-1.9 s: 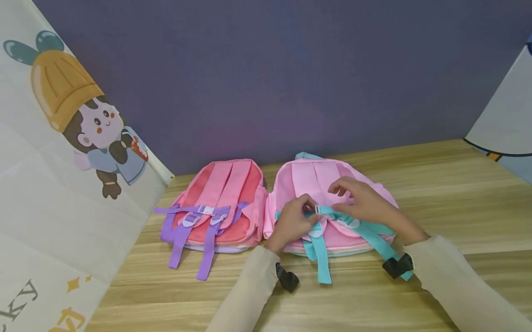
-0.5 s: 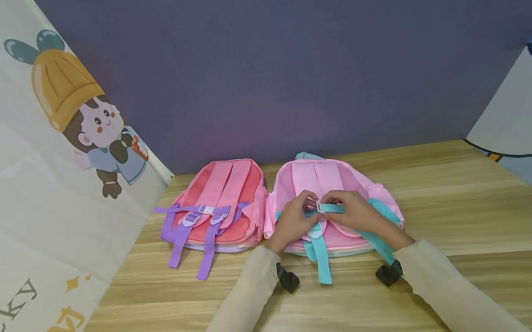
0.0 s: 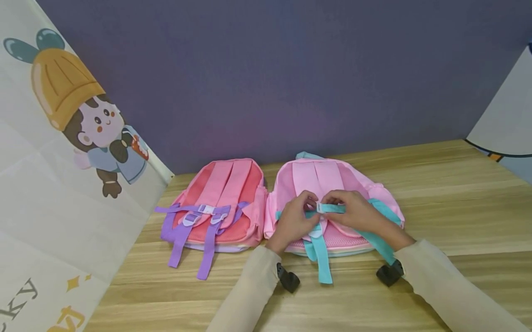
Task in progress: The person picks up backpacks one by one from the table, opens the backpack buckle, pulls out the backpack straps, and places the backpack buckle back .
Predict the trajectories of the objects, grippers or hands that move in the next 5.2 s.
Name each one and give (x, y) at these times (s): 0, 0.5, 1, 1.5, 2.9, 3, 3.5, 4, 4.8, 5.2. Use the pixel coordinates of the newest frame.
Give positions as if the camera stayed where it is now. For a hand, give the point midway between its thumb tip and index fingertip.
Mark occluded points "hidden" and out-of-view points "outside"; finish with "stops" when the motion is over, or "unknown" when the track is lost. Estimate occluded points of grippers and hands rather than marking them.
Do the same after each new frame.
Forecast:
right hand: (326, 213) (327, 213) (328, 214) (327, 212) (329, 212) (330, 212) (331, 212) (330, 211) (335, 208) (339, 207)

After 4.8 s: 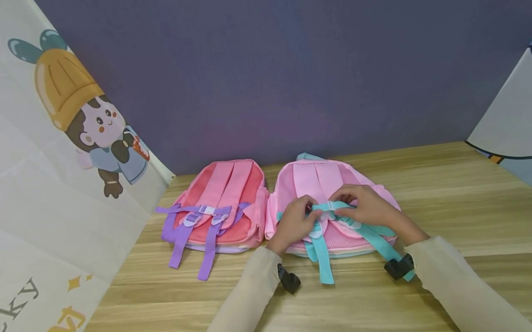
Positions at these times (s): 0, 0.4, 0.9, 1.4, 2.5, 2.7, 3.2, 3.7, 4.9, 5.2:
right hand: (336, 209) (340, 208) (341, 207) (343, 208) (355, 202) (357, 201) (361, 199) (367, 194) (379, 188) (383, 187)

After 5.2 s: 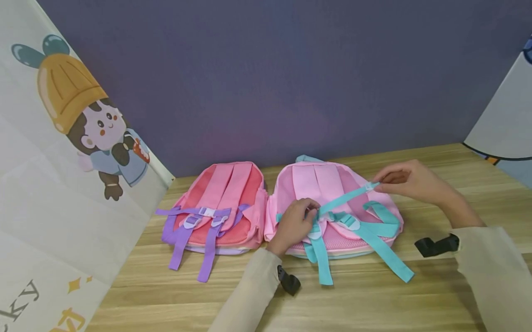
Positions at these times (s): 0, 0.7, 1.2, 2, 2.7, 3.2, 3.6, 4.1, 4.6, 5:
left hand: (321, 210) (317, 211) (324, 214) (318, 210) (320, 206) (293, 201) (253, 203) (214, 207) (182, 213) (167, 220)
right hand: (380, 188) (383, 186) (370, 184) (356, 207) (359, 204) (365, 199) (368, 195) (344, 190) (300, 198) (263, 218)

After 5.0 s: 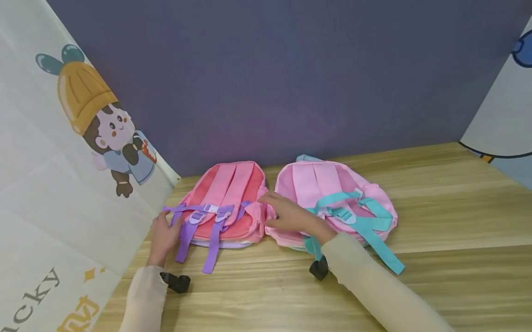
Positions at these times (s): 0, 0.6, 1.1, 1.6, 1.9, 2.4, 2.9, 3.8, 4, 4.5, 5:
light pink backpack with teal straps: (331, 207) (331, 207) (344, 199) (361, 198) (373, 197) (369, 197) (365, 197) (390, 195) stops
coral pink backpack with purple straps: (223, 206) (225, 205) (235, 205) (251, 205) (261, 205) (260, 205) (258, 204) (282, 203) stops
left hand: (173, 216) (179, 221) (191, 223) (206, 224) (216, 225) (218, 226) (218, 229) (237, 228) (226, 214) (238, 193) (272, 206)
right hand: (263, 213) (258, 223) (274, 220) (294, 220) (306, 220) (305, 219) (303, 218) (333, 210) (330, 205) (296, 197) (279, 208)

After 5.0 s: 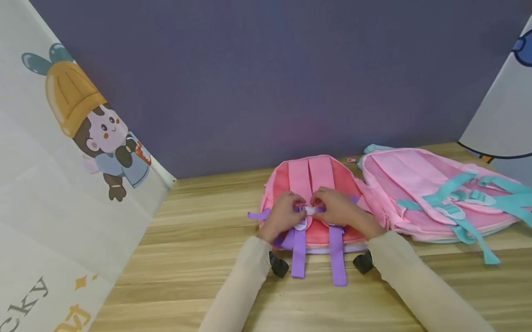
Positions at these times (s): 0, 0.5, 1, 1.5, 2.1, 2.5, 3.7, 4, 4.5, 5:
coral pink backpack with purple straps: (318, 205) (312, 206) (309, 204) stops
left hand: (308, 209) (300, 217) (297, 212) stops
right hand: (316, 212) (308, 217) (303, 212) (304, 211) (302, 211) (302, 212) (304, 212) (304, 211) stops

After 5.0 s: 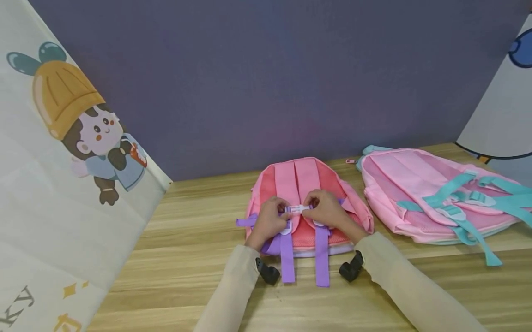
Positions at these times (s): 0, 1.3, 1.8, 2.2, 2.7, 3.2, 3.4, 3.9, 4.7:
right hand: (307, 211) (294, 212) stops

